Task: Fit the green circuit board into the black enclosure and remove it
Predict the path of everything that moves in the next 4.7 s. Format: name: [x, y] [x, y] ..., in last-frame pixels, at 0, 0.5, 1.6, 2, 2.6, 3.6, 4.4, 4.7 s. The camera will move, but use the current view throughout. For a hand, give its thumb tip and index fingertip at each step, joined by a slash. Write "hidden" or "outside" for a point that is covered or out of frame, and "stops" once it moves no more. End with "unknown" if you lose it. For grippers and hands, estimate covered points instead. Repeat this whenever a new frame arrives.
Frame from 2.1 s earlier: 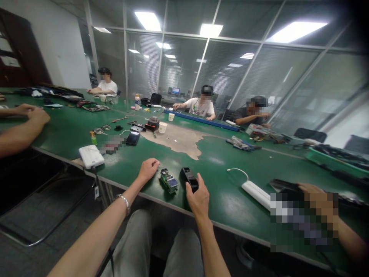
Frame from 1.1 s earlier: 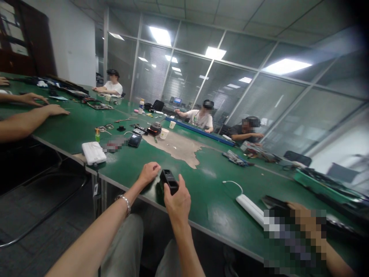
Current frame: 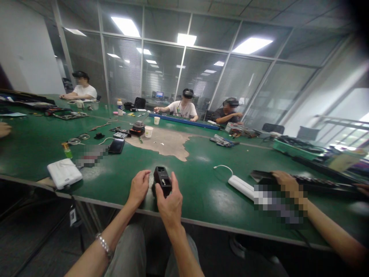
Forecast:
black plastic enclosure: [163, 181] [181, 188] [177, 192] [177, 183] [158, 187] [168, 182] [178, 193] [178, 189]
right hand: [161, 185]/[174, 172] [178, 192]/[191, 181] [177, 195]/[189, 183] [179, 187]/[191, 176] [157, 195]/[170, 178] [166, 189]/[180, 177] [177, 199]/[190, 187] [177, 192]/[188, 182]

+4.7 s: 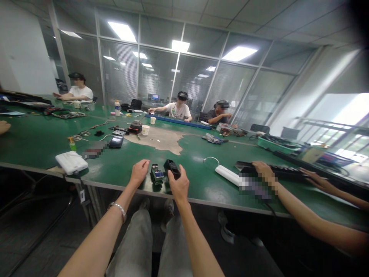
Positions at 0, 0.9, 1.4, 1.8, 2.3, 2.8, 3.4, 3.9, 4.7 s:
black plastic enclosure: [172, 169] [157, 173] [163, 164] [174, 170] [173, 172] [160, 168] [155, 173] [162, 164] [173, 174]
right hand: [171, 171]/[180, 164] [154, 179]/[166, 167] [163, 168]/[174, 160] [173, 174]/[182, 167] [172, 177]/[183, 169] [159, 170]/[170, 161] [153, 179]/[166, 167] [161, 169]/[173, 159] [173, 179]/[183, 170]

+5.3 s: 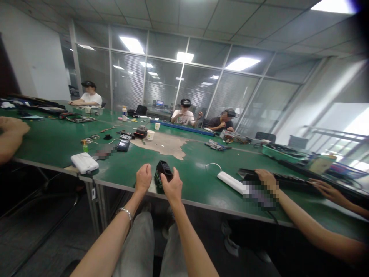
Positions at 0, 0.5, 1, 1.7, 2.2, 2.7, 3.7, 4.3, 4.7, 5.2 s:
black plastic enclosure: [164, 171] [162, 173] [161, 176] [175, 167] [178, 176] [173, 170] [161, 177] [176, 169] [177, 175] [177, 175]
right hand: [164, 174]/[175, 166] [160, 180]/[172, 169] [159, 181]/[171, 170] [175, 171]/[185, 165] [177, 180]/[189, 173] [174, 173]/[184, 167] [161, 182]/[170, 172] [176, 172]/[185, 166] [177, 180]/[188, 173] [177, 178]/[186, 172]

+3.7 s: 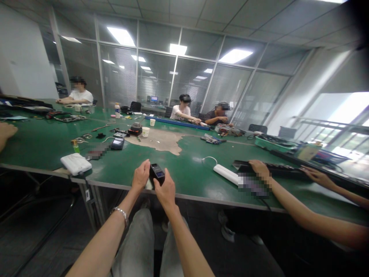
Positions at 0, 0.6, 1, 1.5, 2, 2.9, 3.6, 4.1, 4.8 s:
black plastic enclosure: [157, 174] [171, 165] [173, 171] [173, 171] [159, 168] [157, 174] [171, 171] [171, 171] [160, 169]
right hand: [157, 179]/[166, 168] [171, 168]/[181, 162] [173, 176]/[184, 168] [173, 174]/[182, 167] [159, 171]/[169, 162] [157, 177]/[166, 167] [172, 174]/[181, 166] [172, 176]/[182, 167] [160, 171]/[170, 162]

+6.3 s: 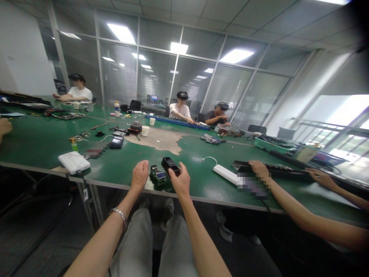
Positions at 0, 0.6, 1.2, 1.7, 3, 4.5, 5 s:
black plastic enclosure: [171, 167] [171, 171] [162, 168] [158, 173] [173, 168] [159, 173] [159, 174]
right hand: [171, 169]/[180, 162] [172, 176]/[182, 167] [163, 171]/[174, 160] [158, 177]/[168, 164] [174, 171]/[183, 163] [160, 178]/[171, 165] [161, 178]/[171, 165]

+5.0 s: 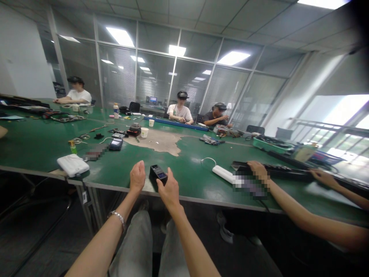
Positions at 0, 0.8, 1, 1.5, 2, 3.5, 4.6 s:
black plastic enclosure: [158, 175] [174, 172] [173, 173] [172, 170] [159, 170] [172, 171] [167, 168]
right hand: [160, 179]/[170, 167] [175, 176]/[185, 168] [174, 178]/[185, 169] [173, 174]/[182, 166] [161, 176]/[171, 164] [174, 174]/[183, 166] [169, 171]/[180, 163]

